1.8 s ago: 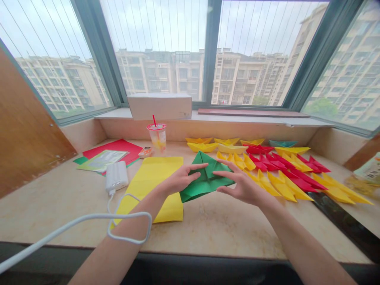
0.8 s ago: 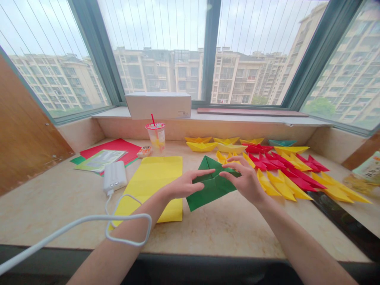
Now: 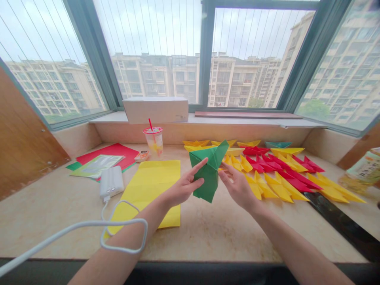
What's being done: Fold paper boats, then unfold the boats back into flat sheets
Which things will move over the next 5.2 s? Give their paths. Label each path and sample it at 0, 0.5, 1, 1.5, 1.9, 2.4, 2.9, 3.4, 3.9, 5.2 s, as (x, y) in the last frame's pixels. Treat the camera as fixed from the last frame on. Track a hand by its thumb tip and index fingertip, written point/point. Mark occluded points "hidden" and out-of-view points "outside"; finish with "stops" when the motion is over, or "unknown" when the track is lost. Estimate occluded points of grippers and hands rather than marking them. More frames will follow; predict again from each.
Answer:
green origami paper: (208, 169) (219, 167) (220, 165) (222, 157) (222, 157) (219, 157) (218, 157) (214, 155) stops
left hand: (206, 181)/(206, 159) (211, 188)/(203, 156) (212, 187)/(215, 181) (195, 164)/(192, 158) (199, 169)/(198, 162) (197, 166)/(200, 176) (198, 167)/(199, 177) (193, 163)/(195, 173) (190, 161)/(193, 167) (196, 167)/(197, 160)
right hand: (219, 172)/(216, 163) (224, 169)/(219, 160) (230, 164)/(224, 160) (233, 163)/(232, 161) (232, 164)/(232, 164) (242, 158)/(246, 150) (244, 158)/(260, 154) (236, 160)/(236, 151) (231, 163)/(231, 159) (228, 163)/(226, 154)

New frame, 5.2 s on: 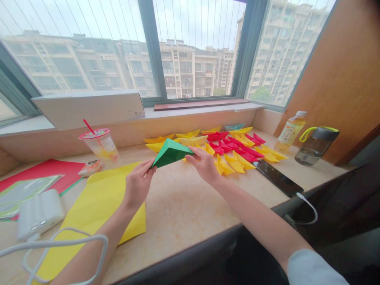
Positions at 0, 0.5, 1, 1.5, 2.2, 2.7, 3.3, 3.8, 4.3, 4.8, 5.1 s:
green origami paper: (171, 153) (169, 152) (159, 156) (167, 155) (172, 156) (166, 160) (169, 166) (175, 177) (174, 176) (175, 172) (172, 169)
left hand: (156, 167)/(158, 160) (156, 169)/(154, 159) (162, 172)/(168, 162) (167, 174)/(167, 159) (163, 172)/(168, 165) (163, 171)/(164, 162) (163, 176)/(165, 162) (165, 173)/(159, 158) (166, 173)/(168, 162) (176, 185)/(170, 162) (168, 179)/(179, 169)
right hand: (187, 155)/(186, 147) (188, 160)/(185, 152) (171, 182)/(161, 170) (170, 178)/(166, 164) (182, 163)/(179, 162) (179, 175)/(174, 165) (182, 169)/(178, 166) (182, 165)/(184, 155) (181, 166)/(182, 154) (179, 173)/(178, 171) (177, 174)/(178, 157)

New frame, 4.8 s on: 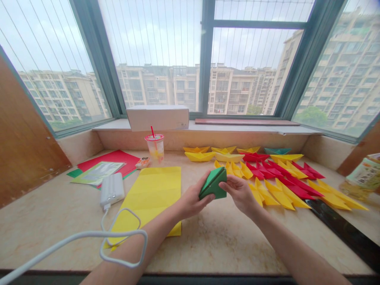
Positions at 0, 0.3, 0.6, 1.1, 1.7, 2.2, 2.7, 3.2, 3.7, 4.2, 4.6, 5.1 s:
green origami paper: (214, 183) (213, 179) (212, 178) (209, 180) (209, 181) (216, 193) (213, 191) (212, 181) (213, 182) (210, 183) (209, 181) (208, 189)
left hand: (214, 196)/(209, 172) (210, 187)/(218, 181) (211, 185)/(216, 183) (210, 184)/(204, 178) (207, 180)/(204, 180) (213, 194)/(217, 188) (210, 191)/(210, 190) (208, 186)/(208, 184) (208, 184)/(210, 182) (209, 184)/(200, 179) (210, 189)/(205, 170) (210, 185)/(208, 178)
right hand: (220, 185)/(218, 183) (218, 185)/(219, 169) (217, 184)/(218, 187) (215, 187)/(220, 192) (222, 181)/(213, 189) (221, 187)/(208, 185) (219, 193)/(210, 182) (220, 186)/(213, 175) (219, 184)/(216, 176) (216, 188)/(216, 180) (215, 188)/(218, 183) (212, 192)/(216, 186)

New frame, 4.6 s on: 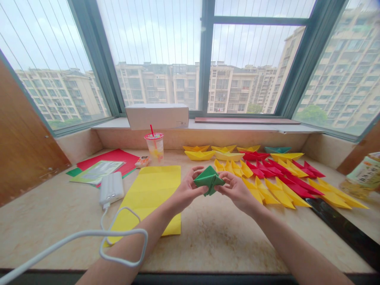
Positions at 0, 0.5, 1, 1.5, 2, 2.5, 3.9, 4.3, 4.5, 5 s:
green origami paper: (209, 180) (208, 188) (208, 194) (209, 195) (216, 192) (211, 192) (216, 180) (218, 181) (214, 183) (214, 180)
left hand: (210, 187)/(204, 169) (210, 184)/(208, 177) (212, 185)/(207, 183) (212, 183)/(208, 174) (219, 216)/(221, 180) (212, 187)/(211, 186) (199, 173)/(195, 174) (214, 198)/(205, 179) (213, 196)/(205, 181) (211, 189)/(215, 186)
right hand: (215, 187)/(218, 182) (212, 191)/(216, 185) (212, 187)/(210, 186) (212, 185)/(212, 189) (219, 179)/(221, 176) (219, 180)/(219, 196) (237, 173)/(232, 171) (240, 174)/(237, 171) (237, 176)/(234, 173) (232, 183)/(230, 171)

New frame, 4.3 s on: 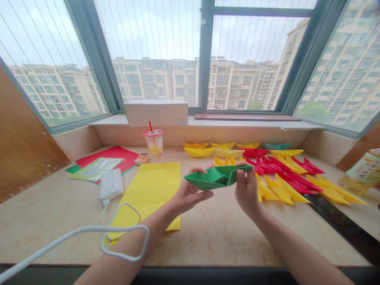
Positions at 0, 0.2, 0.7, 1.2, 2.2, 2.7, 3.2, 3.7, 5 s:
green origami paper: (217, 177) (213, 179) (213, 177) (214, 180) (215, 177) (214, 173) (200, 177) (204, 174) (205, 166)
left hand: (213, 194)/(205, 176) (213, 193)/(205, 178) (211, 185)/(214, 182) (210, 187)/(216, 183) (208, 179)/(215, 179) (204, 175)/(211, 178) (193, 164)/(196, 166) (194, 167)/(192, 162) (202, 175)/(204, 177)
right hand: (239, 171)/(236, 168) (236, 173)/(234, 169) (232, 179)/(230, 168) (223, 181)/(223, 183) (222, 175)/(220, 173) (222, 175)/(219, 172) (206, 200)/(204, 176) (205, 199)/(209, 195) (209, 183)/(207, 181)

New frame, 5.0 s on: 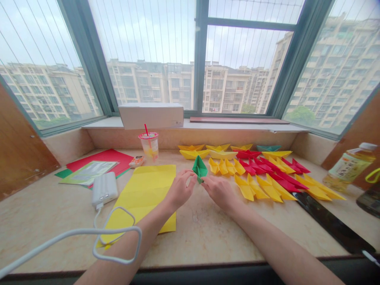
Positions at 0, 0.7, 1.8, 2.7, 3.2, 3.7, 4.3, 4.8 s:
green origami paper: (199, 168) (200, 168) (201, 179) stops
yellow paper sheet: (144, 199) (144, 199) (144, 199) (155, 211) (170, 210) (181, 226) (193, 186) (199, 165)
left hand: (197, 176)/(199, 178) (196, 177)/(199, 179) (172, 207)/(175, 203) outside outside outside (149, 206)/(160, 196) (175, 159)/(181, 158)
right hand: (204, 184)/(202, 183) (202, 184)/(202, 183) (183, 221)/(179, 216) (170, 264)/(172, 262) (207, 238)/(195, 233) (234, 246)/(223, 244) (214, 196)/(210, 192) (217, 157)/(214, 152)

